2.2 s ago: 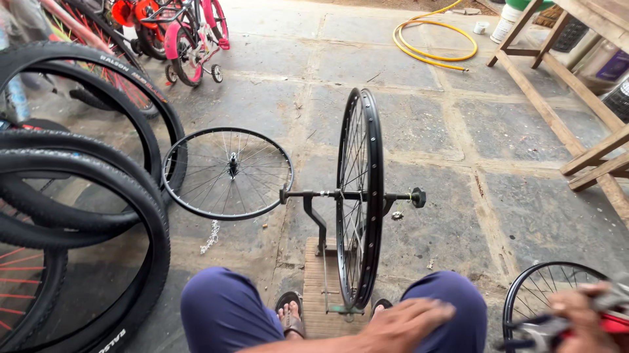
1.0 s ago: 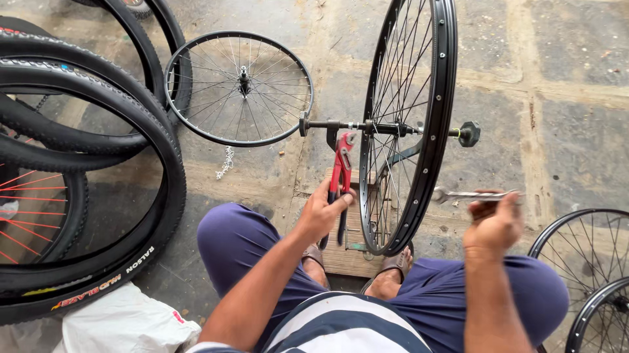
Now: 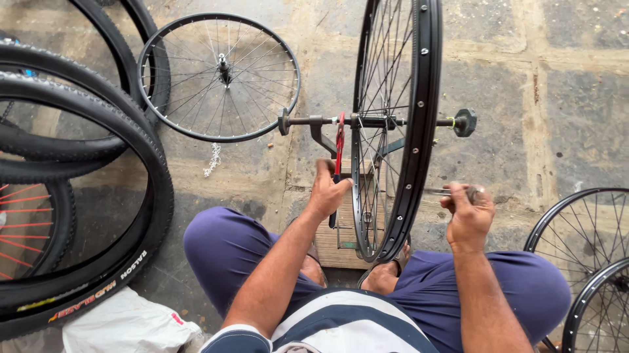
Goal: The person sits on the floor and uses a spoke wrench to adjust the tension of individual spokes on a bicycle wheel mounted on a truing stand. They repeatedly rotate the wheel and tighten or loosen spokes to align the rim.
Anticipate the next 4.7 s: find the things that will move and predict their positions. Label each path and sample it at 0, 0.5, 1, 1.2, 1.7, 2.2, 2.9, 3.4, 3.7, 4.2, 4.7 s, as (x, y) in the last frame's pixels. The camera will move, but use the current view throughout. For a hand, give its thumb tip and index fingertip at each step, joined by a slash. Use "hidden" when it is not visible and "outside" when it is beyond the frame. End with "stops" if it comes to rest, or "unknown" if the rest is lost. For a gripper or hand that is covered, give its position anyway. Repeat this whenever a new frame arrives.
black spoked bicycle wheel: (393, 122) (393, 122) (393, 122) (393, 122) (393, 122) (393, 122) (393, 122) (389, 125) (391, 125) (417, 146) (388, 157)
red-handled pliers: (338, 162) (337, 161) (336, 161) (336, 161) (335, 161) (337, 161) (311, 191) (309, 217) (316, 220) (566, 344) (588, 339)
silver open-end spanner: (450, 192) (421, 161) (410, 179) (409, 180) hidden hidden hidden (408, 270) (412, 269) hidden hidden
left hand: (350, 179)/(338, 163) (350, 179)/(344, 158) (348, 181)/(343, 157) (348, 180)/(343, 157) (347, 182)/(343, 157) (349, 181)/(345, 155) (326, 204)/(321, 180) (322, 232)/(317, 206) (329, 238)/(324, 214) (425, 235)/(377, 165) (365, 273)/(365, 248)
right hand: (462, 183)/(460, 186) (419, 161)/(419, 152) (401, 165)/(406, 157) (394, 169)/(404, 157) (416, 137)/(411, 141) (416, 77)/(419, 102) (415, 192)/(409, 203) (384, 256)/(387, 249) (388, 258)/(392, 249) outside outside/(623, 313)

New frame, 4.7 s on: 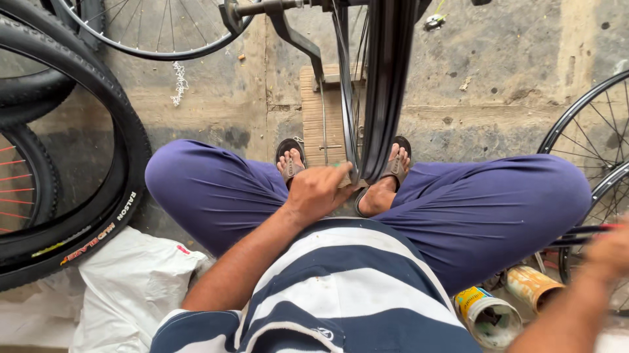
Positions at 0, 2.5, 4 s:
black spoked bicycle wheel: (374, 49) (417, 40) (406, 28)

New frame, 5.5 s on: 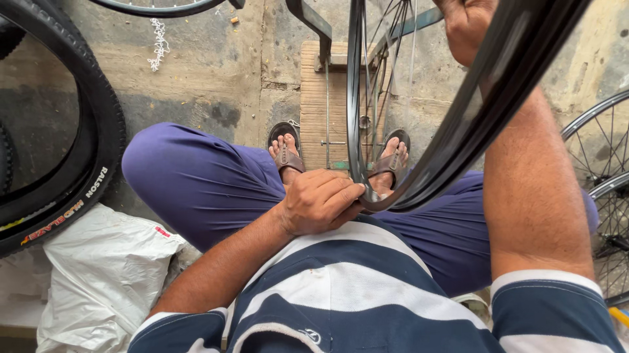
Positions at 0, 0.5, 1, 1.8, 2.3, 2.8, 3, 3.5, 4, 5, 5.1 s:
black spoked bicycle wheel: (442, 59) (455, 44) (459, 25) (472, 28) (469, 30) (471, 36) (471, 38) outside outside (456, 46) (458, 50)
round metal spoke wrench: hidden (460, 15) (437, 69) (412, 132) (399, 149) (380, 156) (379, 159) (376, 147) (376, 152) (376, 176) (380, 175)
left hand: (365, 206)/(361, 188) (361, 173)/(358, 157) (382, 117)/(376, 95) (374, 118)/(379, 111) (378, 121)/(382, 115) (378, 121)/(382, 115) (379, 140)/(382, 127) (384, 151)/(373, 136) (392, 163)/(383, 153) (370, 181)/(392, 164) (377, 182)/(394, 170)
right hand: outside (437, 11)/outside (354, 100)/(345, 98) (408, 132)/(403, 121) (397, 149)/(393, 136) (384, 160)/(382, 143) (382, 161)/(384, 143) (378, 175)/(381, 172) (380, 182)/(380, 181) (383, 195)/(388, 190) (384, 195)/(390, 189)

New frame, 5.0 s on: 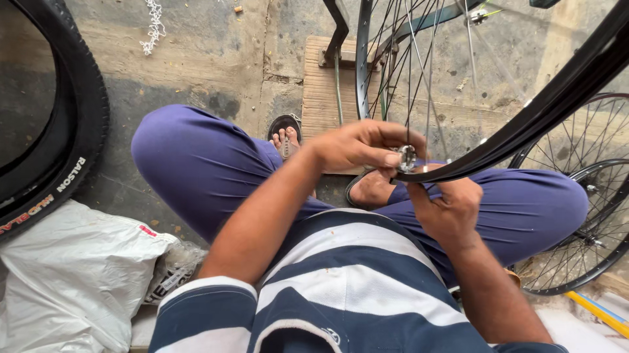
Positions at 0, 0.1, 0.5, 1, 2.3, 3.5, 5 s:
black spoked bicycle wheel: (467, 44) (469, 48) (460, 47) (466, 47) outside (468, 31) (469, 29)
round metal spoke wrench: (406, 158) (407, 158) (374, 127) (397, 151) (389, 138) (387, 140) (377, 139)
left hand: (402, 162)/(419, 147) (407, 164)/(421, 153) (381, 132)/(379, 115) (400, 155)/(397, 147) (401, 140)/(382, 129) (387, 118)/(389, 108) (384, 140)/(384, 125)
right hand: (408, 178)/(414, 172) (409, 178)/(417, 171) (404, 174)/(411, 172) (412, 178)/(416, 174) (386, 163)/(393, 160) (385, 150)/(386, 131) (408, 177)/(413, 173)

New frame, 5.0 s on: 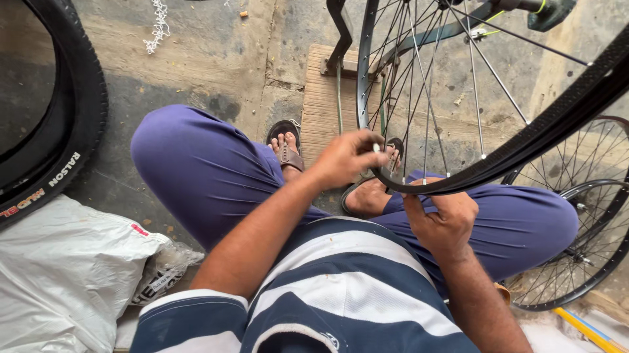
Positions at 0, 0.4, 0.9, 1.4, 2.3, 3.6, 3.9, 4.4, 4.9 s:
black spoked bicycle wheel: (472, 49) (468, 54) (472, 53) (483, 4) (477, 52) (468, 41) (473, 17) outside (443, 27)
round metal spoke wrench: (376, 149) (386, 157) (393, 159) (396, 159) (404, 169) (384, 148) (392, 165) (401, 164) (364, 145)
left hand: (383, 151)/(384, 136) (389, 161)/(396, 149) (402, 162)/(390, 154) (404, 167)/(397, 154) (411, 173)/(412, 154) (393, 150)/(381, 140) (396, 164)/(400, 155) (403, 173)/(409, 154) (371, 151)/(368, 130)
right hand: (407, 189)/(412, 185) (406, 189)/(416, 186) (395, 186)/(400, 187) (400, 184)/(403, 180) (403, 188)/(406, 184) (387, 174)/(394, 163) (399, 186)/(399, 179) (403, 189)/(405, 179) (375, 147)/(369, 128)

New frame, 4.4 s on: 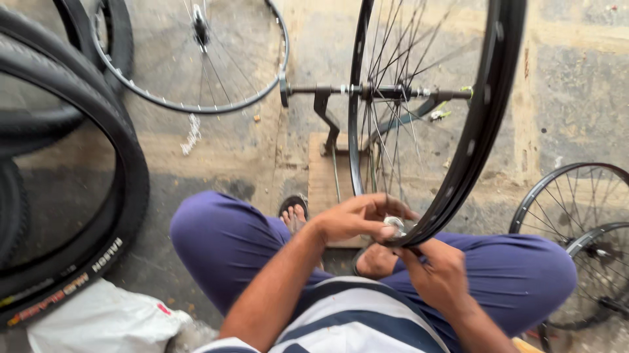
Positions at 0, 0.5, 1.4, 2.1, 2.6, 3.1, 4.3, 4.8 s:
black spoked bicycle wheel: (428, 96) (411, 115) (423, 144) (429, 148) (437, 146) (432, 133) (432, 132) (429, 119)
round metal spoke wrench: (393, 227) (364, 213) hidden hidden hidden hidden (378, 206) (388, 213)
left hand: (395, 234)/(400, 217) (371, 217)/(365, 199) (371, 248)/(371, 234) (373, 247)/(372, 233) (401, 260)/(393, 244) (373, 173)/(370, 170) (377, 191)/(378, 185) (390, 208)/(375, 198)
right hand: (400, 249)/(401, 240) (373, 214)/(366, 198) (397, 202)/(397, 192) (382, 209)/(383, 222) (382, 207)/(382, 217) (389, 199)/(386, 193) (375, 206)/(374, 205) (385, 235)/(387, 230)

